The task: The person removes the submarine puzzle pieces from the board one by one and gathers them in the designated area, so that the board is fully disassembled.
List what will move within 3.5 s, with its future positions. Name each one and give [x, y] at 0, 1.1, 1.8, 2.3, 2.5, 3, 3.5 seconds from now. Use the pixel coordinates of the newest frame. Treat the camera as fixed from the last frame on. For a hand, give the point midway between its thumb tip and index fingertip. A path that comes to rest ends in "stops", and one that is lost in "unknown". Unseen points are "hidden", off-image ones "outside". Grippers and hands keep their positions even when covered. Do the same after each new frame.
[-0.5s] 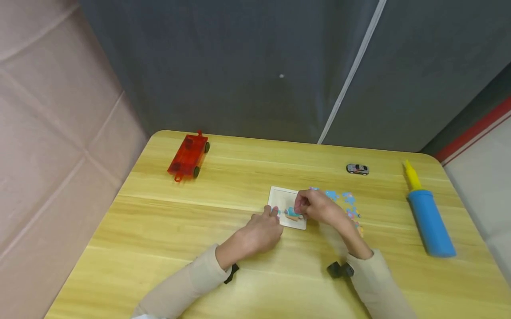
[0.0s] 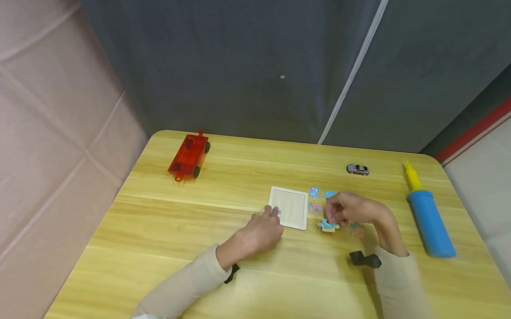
left hand: [277, 232] [276, 233] [276, 227] [274, 207] [276, 204] unknown
right hand: [332, 223] [337, 221] [315, 209] [282, 209] [279, 211] [278, 215] [287, 208]

